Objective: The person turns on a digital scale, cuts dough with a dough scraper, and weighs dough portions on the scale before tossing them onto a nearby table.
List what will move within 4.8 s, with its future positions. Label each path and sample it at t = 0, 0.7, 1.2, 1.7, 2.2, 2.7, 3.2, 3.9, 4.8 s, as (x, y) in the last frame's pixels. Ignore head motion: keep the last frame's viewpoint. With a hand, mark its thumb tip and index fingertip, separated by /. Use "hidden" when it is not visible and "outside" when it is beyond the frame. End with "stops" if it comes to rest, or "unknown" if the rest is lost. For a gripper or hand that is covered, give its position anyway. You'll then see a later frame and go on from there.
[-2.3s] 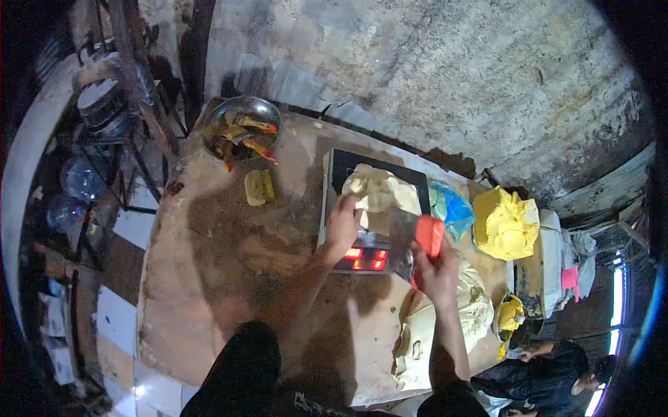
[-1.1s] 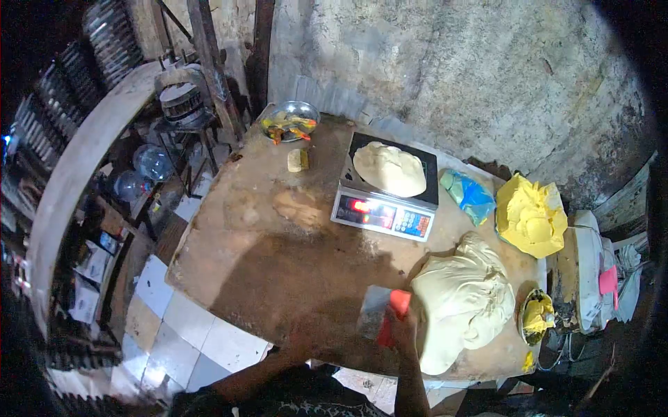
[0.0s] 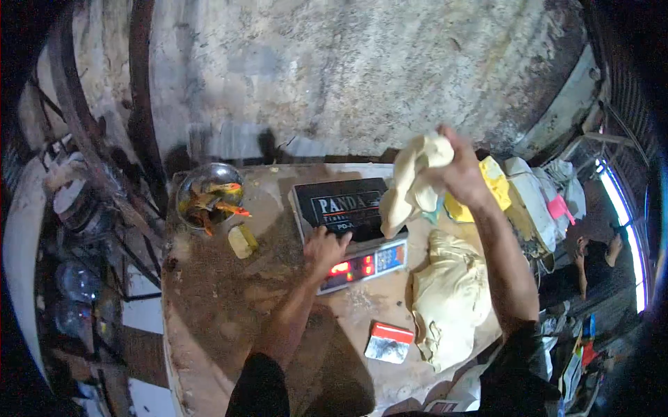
dough scraper with red handle: (389, 342) (389, 342) (389, 342) (389, 342) (390, 343) (381, 347) (483, 296) (421, 294) (449, 359)
pale dough portion: hidden hidden hidden hidden hidden hidden (439, 329) (400, 392) (363, 381)

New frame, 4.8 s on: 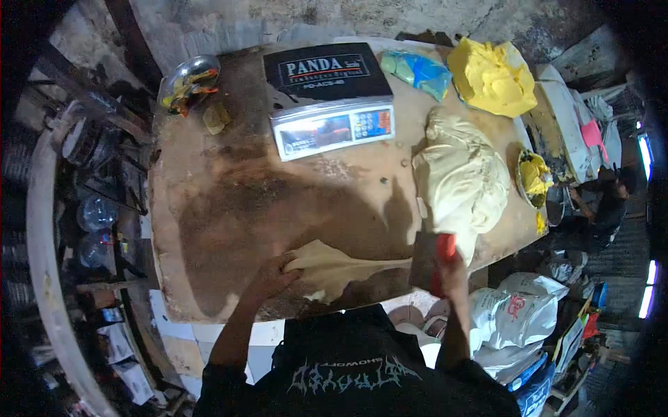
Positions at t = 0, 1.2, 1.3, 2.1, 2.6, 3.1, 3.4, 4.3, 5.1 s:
dough scraper with red handle: (433, 263) (464, 335) (473, 336) (463, 283) (423, 257) (300, 79) (296, 52) (466, 262) (446, 224)
pale dough portion: (329, 269) (339, 75) (330, 70) (330, 70) (330, 70) (323, 68) (328, 72) stops
left hand: (303, 267)/(295, 254) (363, 43)/(360, 47) (346, 27)/(332, 27) (390, 249)/(384, 237) (368, 200)/(367, 189) (272, 98)/(271, 96) (274, 206)/(279, 203) (407, 255)/(402, 246) (312, 84)/(307, 73)
right hand: (437, 249)/(439, 238) (473, 327)/(480, 325) (481, 329)/(487, 326) (473, 289)/(479, 281) (422, 238)/(421, 231) (286, 76)/(284, 57) (279, 38)/(283, 32) (476, 267)/(482, 256) (449, 213)/(457, 201)

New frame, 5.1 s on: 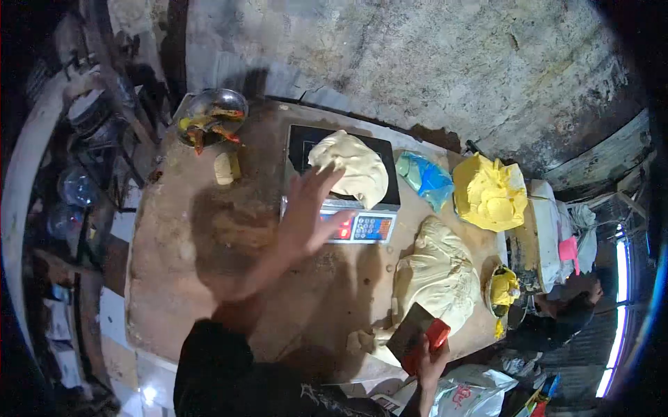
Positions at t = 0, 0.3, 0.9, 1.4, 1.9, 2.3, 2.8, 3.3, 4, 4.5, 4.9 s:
dough scraper with red handle: (417, 339) (427, 365) (417, 378) (373, 305) (373, 353) (353, 357) (373, 325) (362, 360) (384, 320) (369, 243) (296, 169)
left hand: (343, 199)/(341, 183) (343, 341)/(342, 329) (358, 344)/(357, 335) (309, 245)/(309, 240) (286, 314)/(294, 307) (265, 368)/(264, 358) (336, 332)/(338, 323) (333, 348)/(334, 343) (341, 196)/(341, 194) (335, 210)/(330, 209) (331, 247)/(332, 246)
right hand: (423, 333)/(433, 324) (435, 368)/(442, 359) (421, 382)/(427, 374) (372, 298)/(383, 294) (380, 349)/(384, 342) (357, 355)/(359, 355) (382, 318)/(385, 311) (360, 345)/(366, 344) (394, 312)/(400, 310) (369, 242)/(377, 228) (307, 168)/(306, 154)

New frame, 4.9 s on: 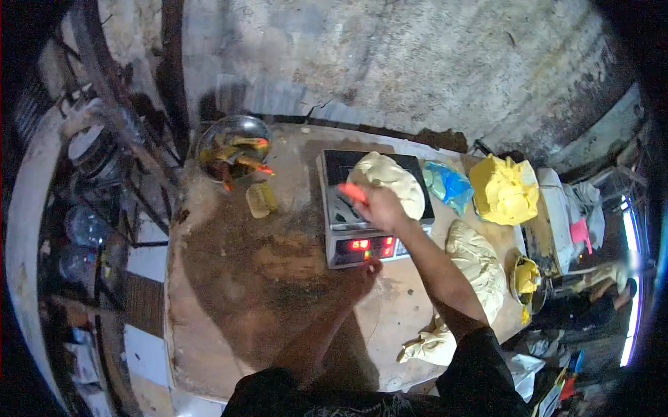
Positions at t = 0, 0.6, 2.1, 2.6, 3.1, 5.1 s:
dough scraper with red handle: (348, 200) (435, 340) outside hidden hidden (441, 333)
pale dough portion: (389, 183) (389, 183) (363, 339) (76, 390) hidden hidden
left hand: (374, 265)/(374, 264) (421, 366)/(424, 355) (338, 369)/(370, 355) unknown
right hand: (360, 199)/(357, 185) (448, 340)/(452, 334) outside/(408, 407) unknown

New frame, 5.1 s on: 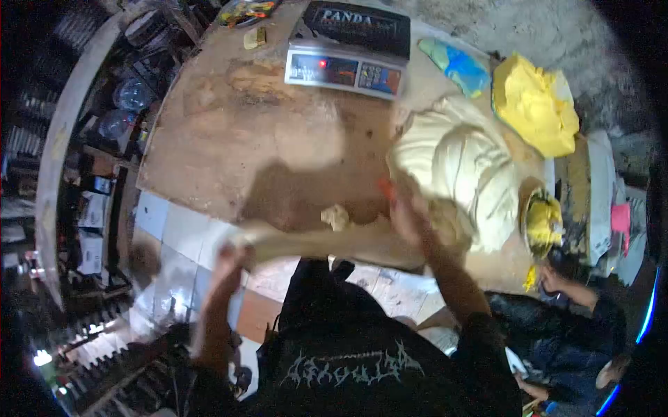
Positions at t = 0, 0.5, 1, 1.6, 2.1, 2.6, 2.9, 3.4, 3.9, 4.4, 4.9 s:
dough scraper with red handle: (388, 193) (429, 232) (410, 233) (403, 54) (422, 252) (439, 311) (465, 354) (366, 144) (389, 142) (409, 152) (450, 238)
pale dough portion: (329, 245) (330, 220) (288, 203) (227, 67) (320, 6) (333, 10) stops
left hand: (246, 245)/(254, 238) (411, 247)/(410, 225) (265, 176)/(260, 155) (228, 64)/(230, 58) (346, 16)/outside (369, 133)/(365, 121) (413, 147)/(395, 122) (306, 168)/(307, 162) (341, 3)/(341, 9) outside (338, 61)/(345, 60)
right hand: (394, 191)/(397, 184) (443, 241)/(445, 228) (340, 203)/(344, 186) (398, 31)/(424, 41) (444, 235)/(448, 239) (453, 313)/(462, 313) (481, 359)/(486, 358) (364, 139)/(377, 130) (388, 114)/(404, 109) (413, 119)/(432, 120) (471, 228)/(480, 224)

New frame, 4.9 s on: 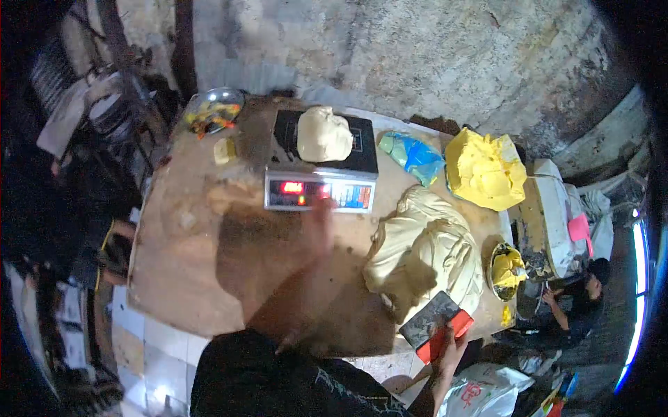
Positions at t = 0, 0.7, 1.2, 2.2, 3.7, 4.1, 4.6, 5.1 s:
dough scraper with red handle: (435, 326) (359, 279) (403, 284) (374, 265) (385, 257) (431, 314) (360, 302) (381, 276)
left hand: (324, 200)/(329, 197) (338, 318)/(333, 315) (359, 136)/(348, 129) (315, 260)/(311, 251) (339, 144)/(331, 125) (379, 286)/(374, 275) (350, 320)/(350, 316) (345, 152)/(343, 132)
right hand: (452, 321)/(458, 314) (358, 276)/(364, 264) (406, 274)/(418, 268) (373, 258)/(378, 251) (390, 247)/(398, 238) (437, 309)/(452, 302) (363, 301)/(368, 292) (385, 270)/(393, 260)

